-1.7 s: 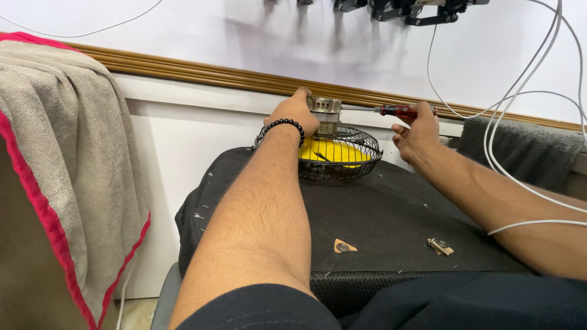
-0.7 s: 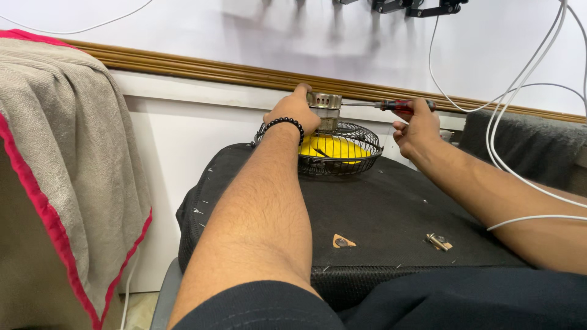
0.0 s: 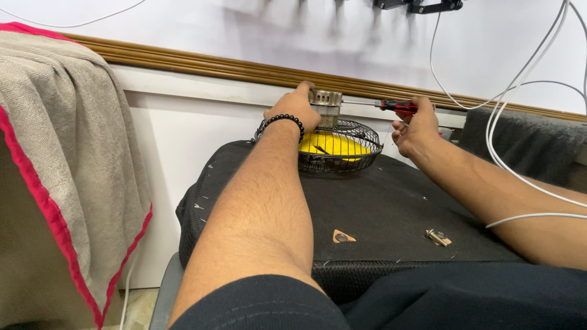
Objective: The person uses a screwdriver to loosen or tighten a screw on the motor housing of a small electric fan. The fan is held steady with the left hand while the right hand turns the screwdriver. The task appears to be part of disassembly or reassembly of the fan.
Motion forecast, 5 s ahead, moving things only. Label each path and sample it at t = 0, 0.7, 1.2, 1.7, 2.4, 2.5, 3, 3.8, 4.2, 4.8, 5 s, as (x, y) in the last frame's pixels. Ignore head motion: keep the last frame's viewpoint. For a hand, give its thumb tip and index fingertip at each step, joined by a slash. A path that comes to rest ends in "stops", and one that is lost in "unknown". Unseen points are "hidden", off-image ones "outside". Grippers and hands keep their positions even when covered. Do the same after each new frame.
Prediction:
red and black screwdriver: (389, 105) (387, 103) (387, 102) (387, 105) (387, 105) (387, 104) (387, 104) (387, 95) (387, 91) (387, 102) (387, 100)
right hand: (415, 100)/(408, 106) (413, 100)/(407, 104) (411, 98)/(407, 104) (412, 95)/(412, 109) (417, 97)/(409, 110) (415, 101)/(407, 106) (411, 102)/(408, 105) (412, 83)/(410, 94) (413, 77)/(409, 83) (412, 98)/(407, 102) (411, 94)/(409, 101)

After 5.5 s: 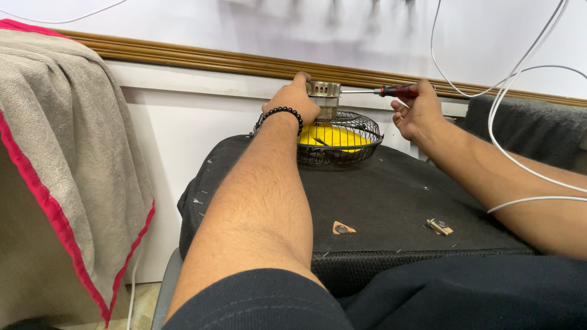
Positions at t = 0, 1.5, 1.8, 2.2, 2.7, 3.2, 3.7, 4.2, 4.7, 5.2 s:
right hand: (413, 83)/(407, 89) (425, 78)/(407, 100) (418, 85)/(404, 96) (416, 90)/(402, 98) (412, 94)/(403, 101) (414, 93)/(404, 99) (415, 93)/(405, 102) (416, 86)/(405, 104) (416, 86)/(408, 105) (413, 95)/(404, 103)

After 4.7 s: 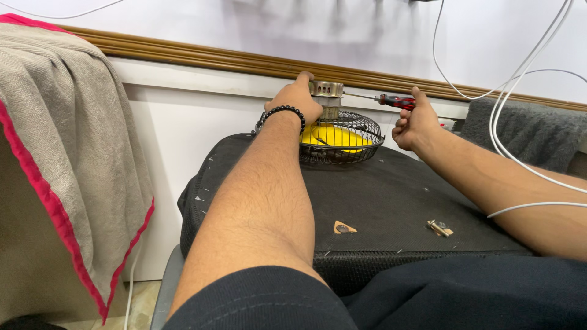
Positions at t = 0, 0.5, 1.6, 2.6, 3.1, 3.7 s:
red and black screwdriver: (388, 100) (388, 99) (388, 98) (388, 93) (387, 79) (388, 78)
right hand: (417, 88)/(408, 107) (414, 98)/(405, 105) (427, 85)/(414, 114) (414, 86)/(410, 93) (423, 68)/(415, 73) (422, 69)/(408, 74)

